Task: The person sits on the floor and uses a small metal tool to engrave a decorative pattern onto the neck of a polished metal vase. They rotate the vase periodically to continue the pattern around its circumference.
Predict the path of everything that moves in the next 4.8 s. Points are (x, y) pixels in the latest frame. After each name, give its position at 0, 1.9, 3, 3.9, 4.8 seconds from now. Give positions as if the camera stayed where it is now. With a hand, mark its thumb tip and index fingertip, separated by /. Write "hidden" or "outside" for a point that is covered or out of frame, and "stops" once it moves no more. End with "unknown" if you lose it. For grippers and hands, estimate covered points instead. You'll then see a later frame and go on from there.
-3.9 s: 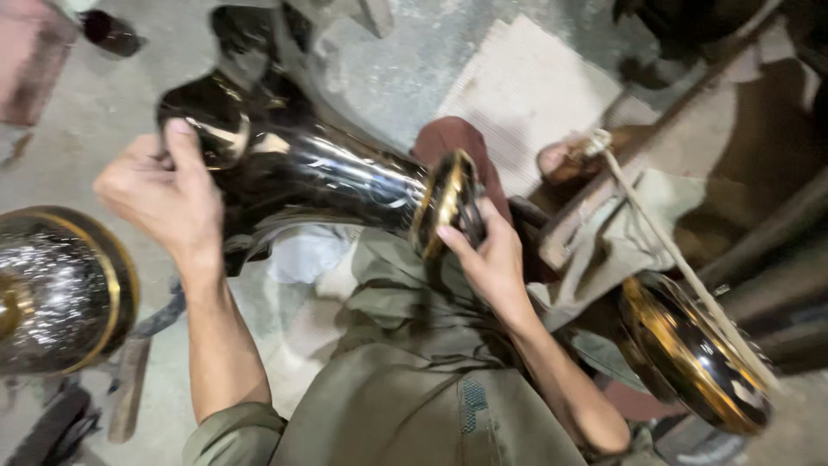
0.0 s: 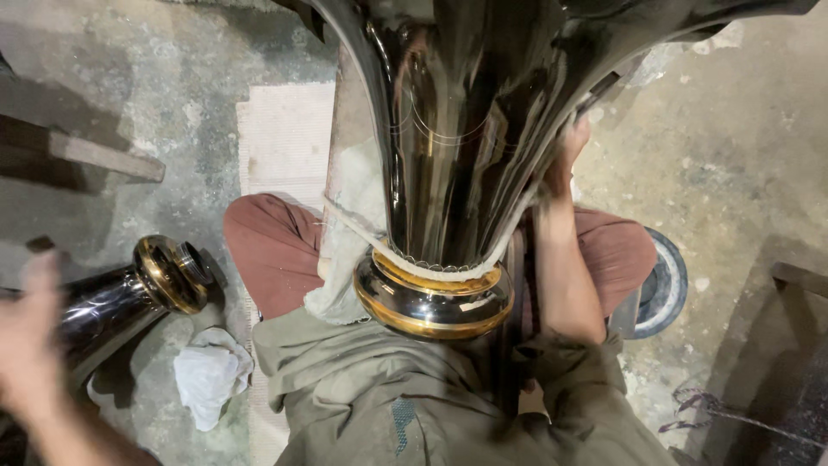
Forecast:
black fluted metal vase with gold-banded collar: (78, 324) (37, 376) stops
black fluted metal vase with gold-banded collar: (459, 104) (442, 90) (285, 422) (294, 405) (385, 424)
two-pronged metal divider tool: (595, 96) (520, 311) (472, 77) (467, 328) (488, 289)
right hand: (571, 61)/(554, 62) (517, 287)/(498, 277) (443, 98)/(447, 104) (426, 339)/(441, 319) (448, 303)/(465, 293)

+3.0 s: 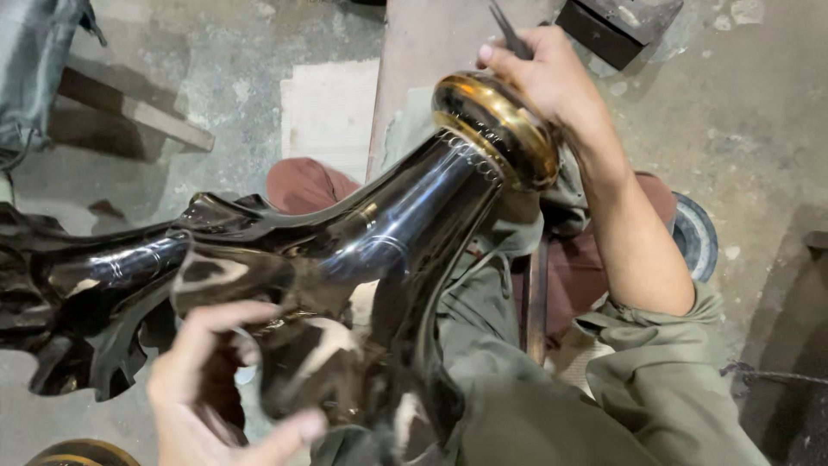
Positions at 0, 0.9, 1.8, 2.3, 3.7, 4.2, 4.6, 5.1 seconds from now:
black fluted metal vase with gold-banded collar: (369, 265) (362, 281) (425, 314) (418, 317) (434, 323) stops
two-pronged metal divider tool: (510, 34) (500, 275) (520, 241) (513, 256) (525, 301) (522, 302) stops
left hand: (313, 407)/(271, 307) (223, 258)/(181, 225) (320, 375)/(299, 356) (323, 406)/(308, 398) (460, 335)/(482, 278) stops
right hand: (483, 54)/(485, 63) (461, 284)/(475, 267) (482, 253)/(497, 247) (481, 276)/(497, 267) (510, 322)/(546, 277) (518, 321)/(530, 279) (516, 321)/(525, 280) (515, 317)/(520, 276)

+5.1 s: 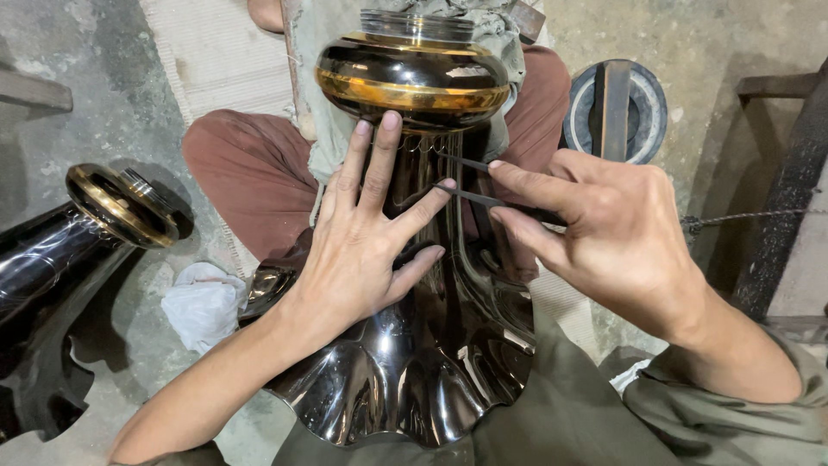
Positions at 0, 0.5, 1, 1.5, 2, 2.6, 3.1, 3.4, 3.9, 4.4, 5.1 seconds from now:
two-pronged metal divider tool: (502, 197) (505, 194) (518, 197) (523, 196) (512, 192) (502, 185) (495, 180) (475, 180) (517, 185) (440, 164) (472, 170)
left hand: (436, 251)/(452, 184) (438, 260)/(453, 191) (440, 268)/(457, 193) (445, 270)/(459, 195) (444, 270)/(459, 190) (434, 254)/(346, 120) (442, 253)/(352, 122) (450, 250)/(354, 118) (482, 183)/(477, 169) (422, 213)/(351, 105) (421, 234)/(353, 107)
right hand: (503, 215)/(501, 167) (505, 211)/(502, 163) (515, 212)/(518, 167) (516, 214)/(525, 167) (517, 214)/(513, 163) (505, 177)/(527, 145) (550, 204)/(500, 149) (487, 187)/(520, 212) (495, 165)/(509, 178) (476, 193)/(464, 169) (455, 232)/(452, 221)

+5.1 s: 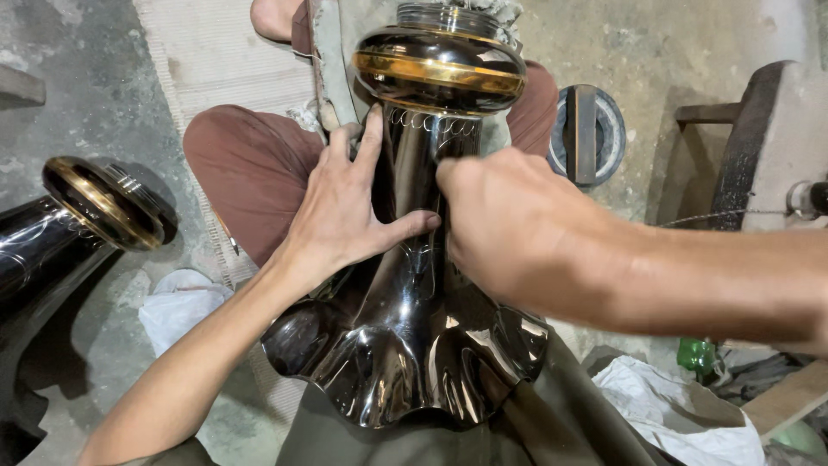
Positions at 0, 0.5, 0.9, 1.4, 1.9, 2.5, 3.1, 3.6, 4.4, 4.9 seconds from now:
black fluted metal vase with gold-banded collar: (417, 239) (417, 234) (415, 236) (411, 236) (390, 242) (407, 197) (407, 231) (428, 236) stops
two-pronged metal divider tool: (483, 161) (500, 166) (482, 173) (502, 185) (528, 320) (574, 340) (403, 441) (530, 201) (518, 189) (522, 182)
left hand: (430, 227)/(367, 105) (434, 221)/(366, 103) (428, 228)/(353, 114) (365, 243)/(320, 159) (269, 295)/(259, 264) (241, 210)/(254, 198) (312, 196)/(307, 187) (441, 248)/(448, 204) (437, 240)/(458, 191) (438, 240)/(460, 188)
right hand: (479, 210)/(469, 205) (560, 182)/(476, 170) (530, 184)/(467, 164) (545, 216)/(503, 169) (509, 328)/(523, 314) (532, 332)/(567, 336) (420, 405)/(402, 398) (523, 225)/(534, 179) (515, 210)/(517, 168) (520, 200)/(521, 155)

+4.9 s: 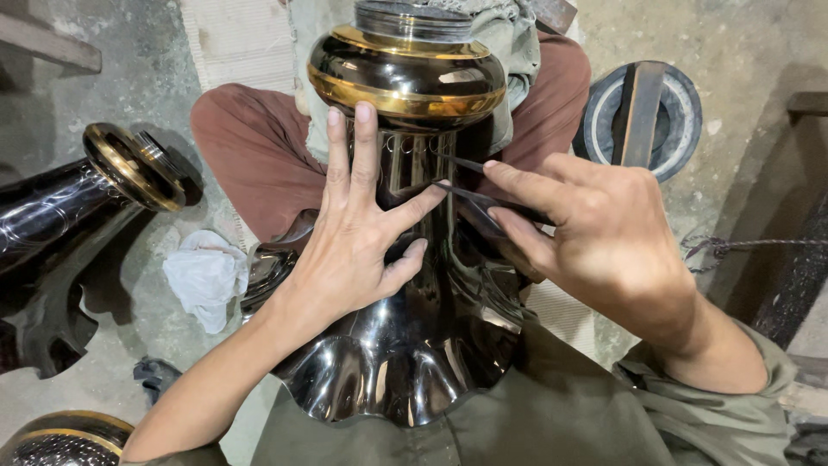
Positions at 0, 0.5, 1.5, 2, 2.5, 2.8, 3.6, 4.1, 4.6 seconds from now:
two-pronged metal divider tool: (498, 195) (434, 198) (433, 200) (471, 206) (442, 185) (440, 187) (516, 182) (544, 251) (543, 326)
left hand: (422, 241)/(445, 190) (391, 250)/(381, 204) (394, 254)/(380, 203) (398, 253)/(398, 174) (399, 255)/(424, 184) (396, 258)/(422, 187) (362, 300)/(321, 198) (328, 352)/(331, 331) (309, 341)/(299, 338)
right hand: (497, 215)/(497, 165) (494, 227)/(455, 204) (472, 253)/(451, 202) (498, 244)/(483, 206) (498, 203)/(476, 175) (506, 200)/(484, 180) (517, 211)/(506, 139) (524, 277)/(532, 253) (509, 309)/(534, 314)

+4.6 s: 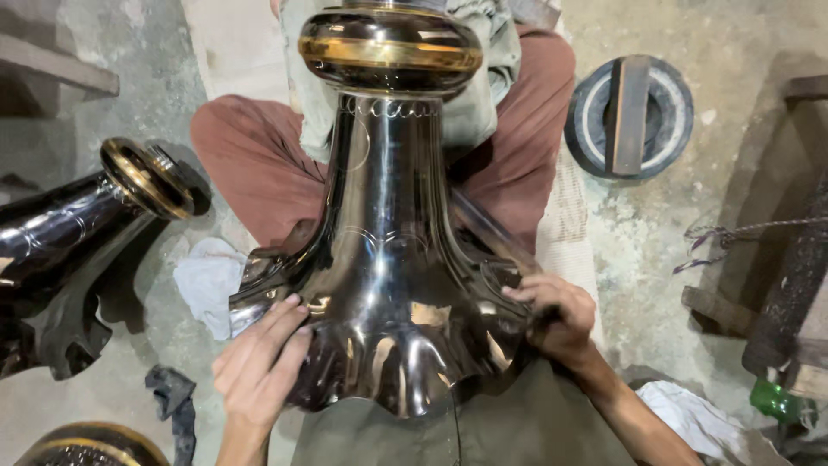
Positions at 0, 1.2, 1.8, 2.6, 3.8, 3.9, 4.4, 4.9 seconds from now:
two-pronged metal divider tool: (543, 315) (527, 207) (480, 164) (466, 148) (416, 156) (412, 159) (409, 160) (430, 168)
left hand: (307, 328)/(297, 325) (290, 256)/(293, 209) (422, 224)/(426, 167) (423, 222)/(428, 162) (400, 242)/(404, 201) (403, 241)/(411, 197) (406, 238)/(420, 190) (406, 238)/(417, 193)
right hand: (509, 300)/(533, 302) (493, 228)/(490, 178) (486, 189)/(484, 141) (479, 174)/(468, 129) (476, 183)/(434, 146) (468, 182)/(432, 151) (470, 206)/(431, 154) (468, 217)/(433, 170)

